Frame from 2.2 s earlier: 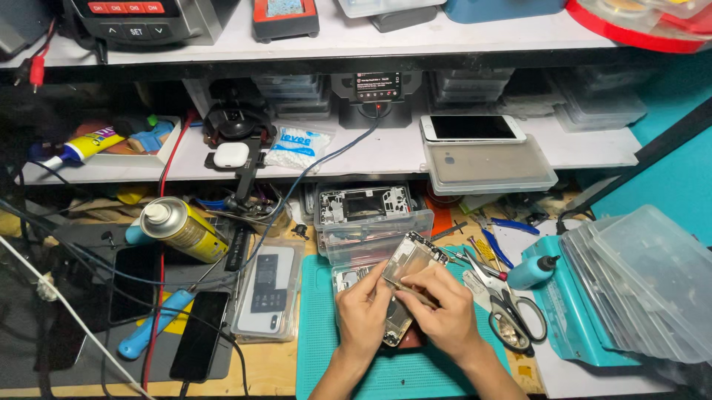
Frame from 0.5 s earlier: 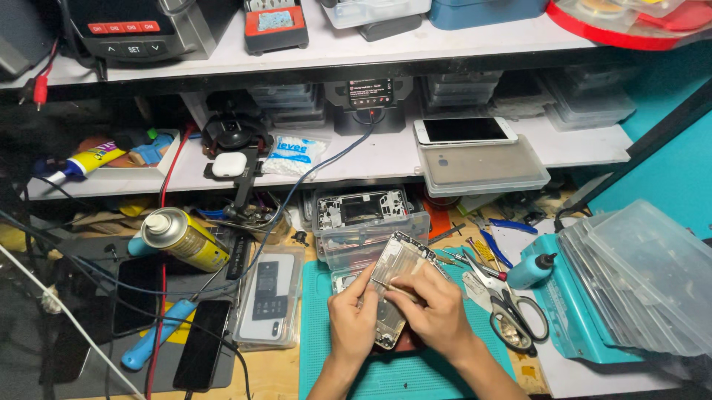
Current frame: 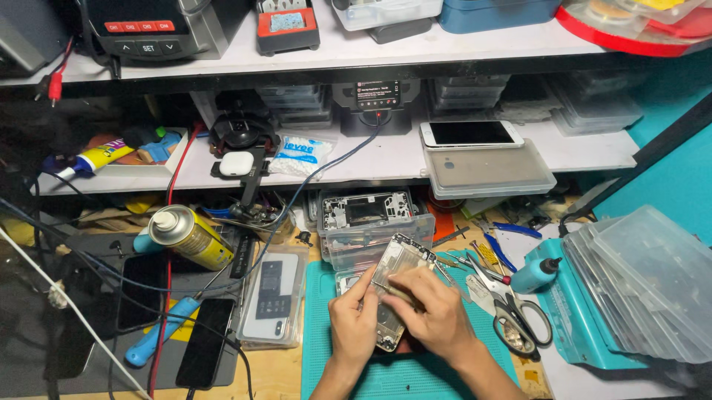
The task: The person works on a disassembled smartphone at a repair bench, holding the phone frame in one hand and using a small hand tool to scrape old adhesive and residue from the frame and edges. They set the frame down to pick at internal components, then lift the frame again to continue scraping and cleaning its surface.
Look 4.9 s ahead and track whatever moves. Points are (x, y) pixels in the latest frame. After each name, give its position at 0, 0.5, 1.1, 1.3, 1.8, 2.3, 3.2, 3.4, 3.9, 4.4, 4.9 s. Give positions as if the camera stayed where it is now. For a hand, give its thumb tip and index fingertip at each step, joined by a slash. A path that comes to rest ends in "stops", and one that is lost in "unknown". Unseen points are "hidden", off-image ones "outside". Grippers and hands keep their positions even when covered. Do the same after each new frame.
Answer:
gold metal smartphone frame: (396, 289) (396, 290) (398, 293) (393, 293) (326, 292) (317, 291) (330, 289) (332, 291) (333, 289) (336, 289) (339, 292)
slim brass-colored scraping tool: (398, 294) (403, 295) (449, 272) (450, 279) (448, 274) (440, 287) (435, 289) (431, 290) (441, 280) stops
left hand: (372, 288)/(373, 264) (372, 287)/(374, 269) (371, 291)/(373, 270) (366, 293)/(370, 272) (307, 305)/(305, 285) (317, 308)/(305, 281) (331, 306)/(320, 282) (332, 306)/(322, 285) (333, 305)/(324, 284) stops
right hand: (392, 295)/(394, 282) (392, 300)/(396, 284) (439, 273)/(439, 268) (435, 278)/(429, 282) (435, 272)/(431, 267) (430, 297)/(432, 283) (429, 295)/(429, 288) (425, 299)/(423, 289) (431, 285)/(435, 279) (424, 290)/(417, 286) (425, 285)/(420, 284)

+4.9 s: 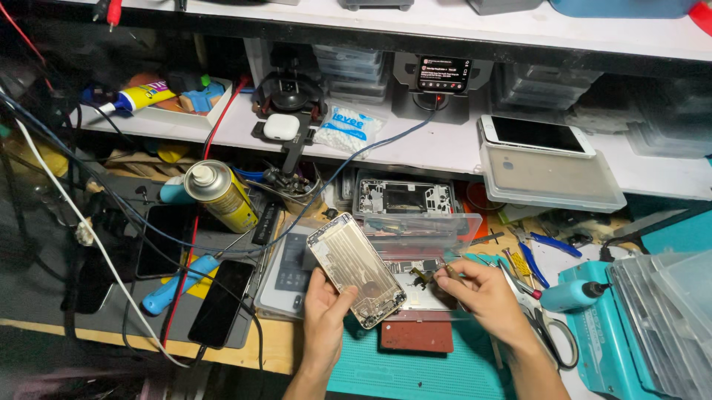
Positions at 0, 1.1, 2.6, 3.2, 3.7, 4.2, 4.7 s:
gold metal smartphone frame: (356, 271) (399, 284) (420, 304) (422, 316) (421, 319) (422, 326) (420, 327)
slim brass-colored scraping tool: (457, 278) (481, 269) (490, 273) (480, 289) (460, 296) (462, 292) (451, 291)
small black flex cable component: (425, 278) (447, 286) (468, 275) (422, 268) (418, 269) (422, 277) (426, 275)
left hand: (353, 285)/(346, 263) (363, 282)/(383, 263) (412, 291)/(418, 277) (425, 301)/(424, 285) (421, 298)/(424, 287) (412, 298)/(415, 279) (408, 300)/(417, 284)
right hand: (442, 279)/(437, 276) (463, 271)/(459, 264) (470, 278)/(461, 264) (454, 296)/(448, 290) (440, 296)/(438, 284) (446, 294)/(445, 284) (443, 298)/(437, 286)

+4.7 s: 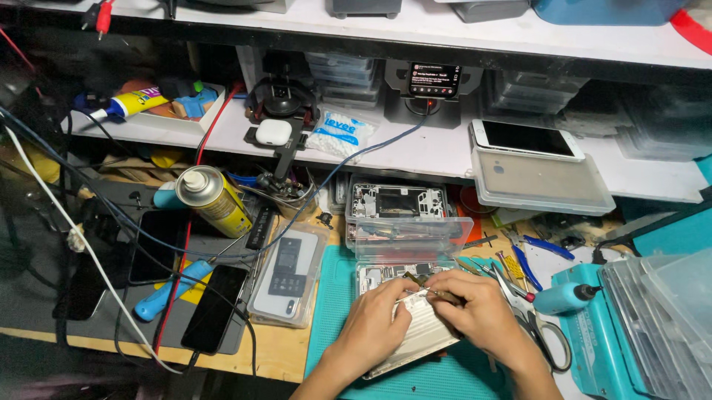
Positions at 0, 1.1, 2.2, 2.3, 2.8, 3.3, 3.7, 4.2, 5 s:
gold metal smartphone frame: (415, 332) (409, 329) (395, 332) (395, 332) (386, 329) (358, 312) stops
slim brass-colored scraping tool: (446, 296) (446, 287) (434, 279) (434, 279) (438, 276) (472, 296) (469, 297) (438, 281) (461, 286)
left hand: (403, 304)/(412, 288) (405, 294)/(396, 291) (398, 292)/(391, 282) (399, 291)/(392, 281) (388, 286)/(388, 278) (351, 269)/(354, 264) (349, 269)/(354, 254) (343, 272)/(345, 248) (339, 275)/(341, 260)
right hand: (438, 303)/(431, 291) (428, 290)/(430, 273) (418, 286)/(410, 280) (417, 286)/(409, 279) (423, 274)/(410, 272) (461, 299)/(456, 288) (459, 300)/(456, 289) (427, 287)/(428, 269) (445, 281)/(441, 274)

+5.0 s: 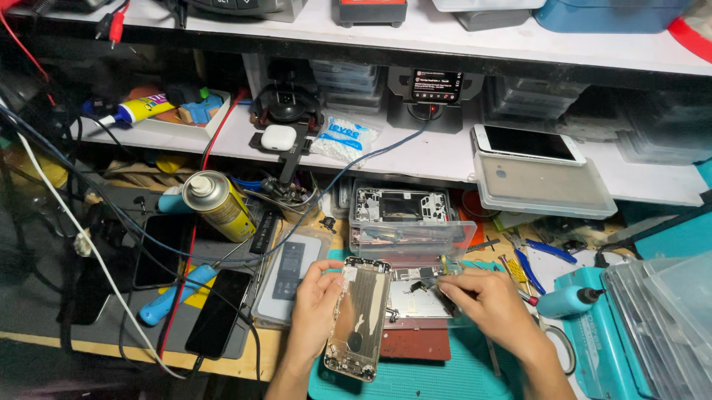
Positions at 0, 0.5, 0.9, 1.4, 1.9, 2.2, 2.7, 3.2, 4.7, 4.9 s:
gold metal smartphone frame: (357, 319) (363, 302) (358, 303) (358, 303) (368, 306) (393, 314) (401, 314) stops
slim brass-colored scraping tool: (463, 290) (466, 294) (477, 294) (471, 301) (477, 298) (467, 304) (455, 308) stops
left hand: (341, 280)/(343, 266) (343, 287)/(348, 275) (344, 287)/(351, 283) (342, 287)/(353, 285) (363, 298)/(368, 287) (396, 311)/(396, 298) (406, 311)/(403, 303) stops
right hand: (447, 286)/(443, 279) (454, 294)/(452, 285) (462, 294)/(464, 288) (458, 304)/(454, 294) (464, 302)/(461, 291) (451, 307)/(445, 295) (440, 311)/(433, 301) stops

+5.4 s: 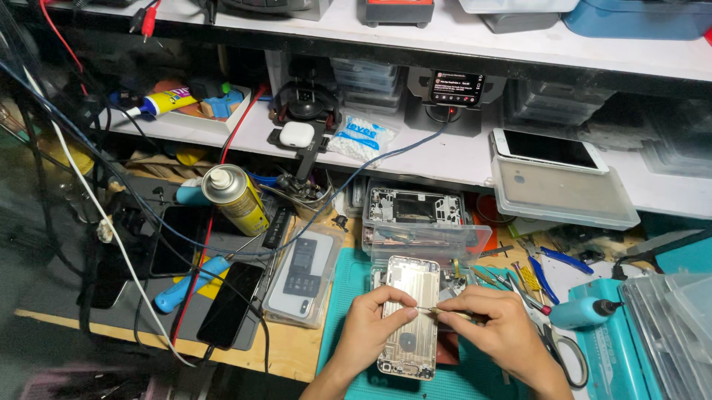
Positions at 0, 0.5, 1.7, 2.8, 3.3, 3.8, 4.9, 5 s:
gold metal smartphone frame: (409, 318) (408, 323) (396, 325) stops
slim brass-colored scraping tool: (462, 314) (451, 303) (442, 293) (427, 298) stops
left hand: (413, 314)/(413, 306) (405, 311)/(387, 256) (388, 286)/(390, 270) (386, 286)/(385, 279) (388, 284)/(387, 277) stops
right hand: (447, 317)/(443, 306) (438, 306)/(435, 294) (428, 295)/(425, 288) (416, 299)/(419, 286) stops

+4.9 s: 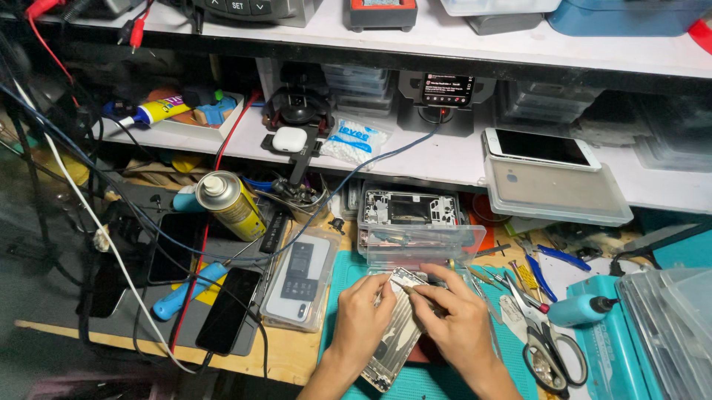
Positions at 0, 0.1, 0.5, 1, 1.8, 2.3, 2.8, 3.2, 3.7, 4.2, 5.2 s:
gold metal smartphone frame: (396, 329) (396, 329) (402, 327) (416, 323) (419, 316) (420, 312) (420, 314) (417, 316) (417, 317) (408, 316) (355, 299)
slim brass-colored scraping tool: (425, 298) (425, 298) (430, 297) (441, 293) (451, 289) (455, 288) (454, 290) (451, 292) (450, 294) (455, 296) (462, 294)
left hand: (389, 284)/(389, 276) (389, 284)/(390, 275) (396, 282)/(396, 273) (408, 279)/(408, 271) (418, 271)/(422, 262) (419, 270)/(423, 259) (419, 272)/(423, 262) (412, 279)/(417, 262) (410, 287)/(418, 264) (399, 287)/(402, 267) (341, 284)/(345, 263)
right hand: (417, 299)/(418, 286) (416, 298)/(417, 285) (420, 298)/(425, 286) (430, 292)/(436, 284) (440, 285)/(448, 279) (440, 283)/(446, 277) (441, 287)/(447, 279) (437, 289)/(445, 279) (435, 289)/(442, 281) (441, 295)/(445, 284) (443, 296)/(433, 281)

